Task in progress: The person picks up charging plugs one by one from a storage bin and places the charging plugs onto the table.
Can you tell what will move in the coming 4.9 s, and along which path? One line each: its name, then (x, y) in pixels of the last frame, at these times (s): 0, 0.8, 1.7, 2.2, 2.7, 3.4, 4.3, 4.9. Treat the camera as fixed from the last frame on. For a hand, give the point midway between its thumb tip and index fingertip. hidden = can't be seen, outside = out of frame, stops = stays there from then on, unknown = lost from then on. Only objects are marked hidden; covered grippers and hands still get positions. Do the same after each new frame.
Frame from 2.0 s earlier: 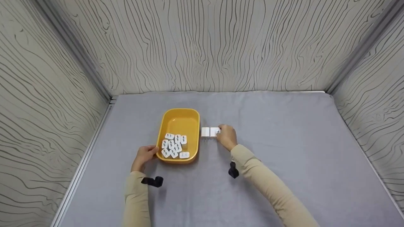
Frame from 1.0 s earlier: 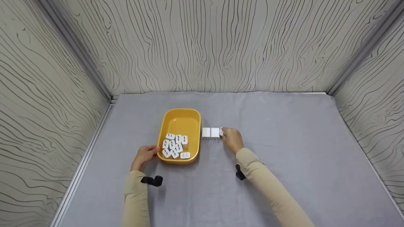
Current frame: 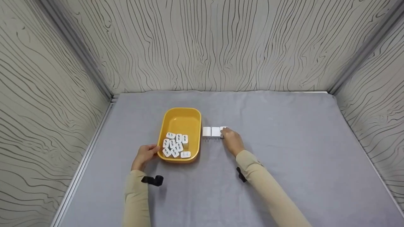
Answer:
right hand: (228, 139) (227, 140) (210, 146) (204, 149) (194, 154) (189, 158) (187, 160) (187, 161)

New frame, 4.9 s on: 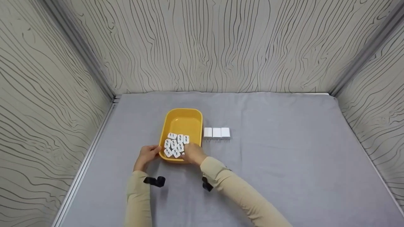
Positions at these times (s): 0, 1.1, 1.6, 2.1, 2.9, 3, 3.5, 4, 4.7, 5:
white charging plug: (184, 154) (183, 153) (185, 154) (188, 152) (197, 142) (199, 141) (210, 136) (223, 133) (230, 132) (233, 131)
right hand: (188, 161) (188, 161) (189, 160) (191, 157) (202, 149) (203, 148) (214, 144) (227, 141) (234, 139) (237, 139)

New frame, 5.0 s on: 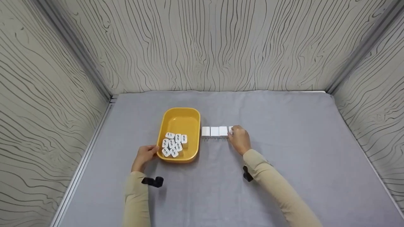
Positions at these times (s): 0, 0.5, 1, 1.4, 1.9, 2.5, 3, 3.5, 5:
right hand: (235, 137) (235, 136) (235, 137) (235, 139) (235, 140) (228, 141) (217, 143) (207, 146) (187, 148)

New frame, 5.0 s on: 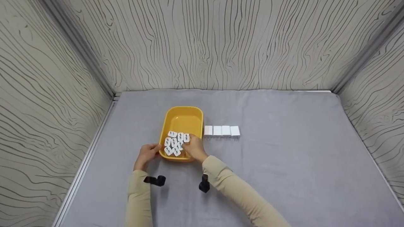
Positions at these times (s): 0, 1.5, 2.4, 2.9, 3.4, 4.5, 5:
white charging plug: (186, 137) (186, 137) (185, 140) (185, 140) (186, 143) (193, 142) (199, 139)
right hand: (189, 147) (190, 145) (191, 150) (191, 150) (192, 151) (196, 149) (201, 144)

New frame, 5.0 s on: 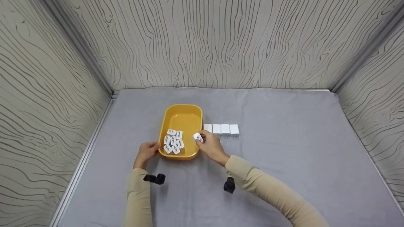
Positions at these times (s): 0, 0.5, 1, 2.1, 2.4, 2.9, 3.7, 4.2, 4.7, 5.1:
white charging plug: (198, 137) (210, 135) (221, 134) (238, 130) (242, 131) stops
right hand: (201, 143) (212, 140) (224, 139) (241, 135) (244, 136) stops

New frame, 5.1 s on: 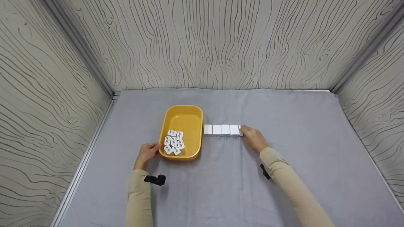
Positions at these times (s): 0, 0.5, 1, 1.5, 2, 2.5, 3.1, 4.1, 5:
right hand: (247, 137) (247, 140) (243, 140) (234, 143) (224, 147) (215, 151) (206, 153) (191, 155) (187, 155)

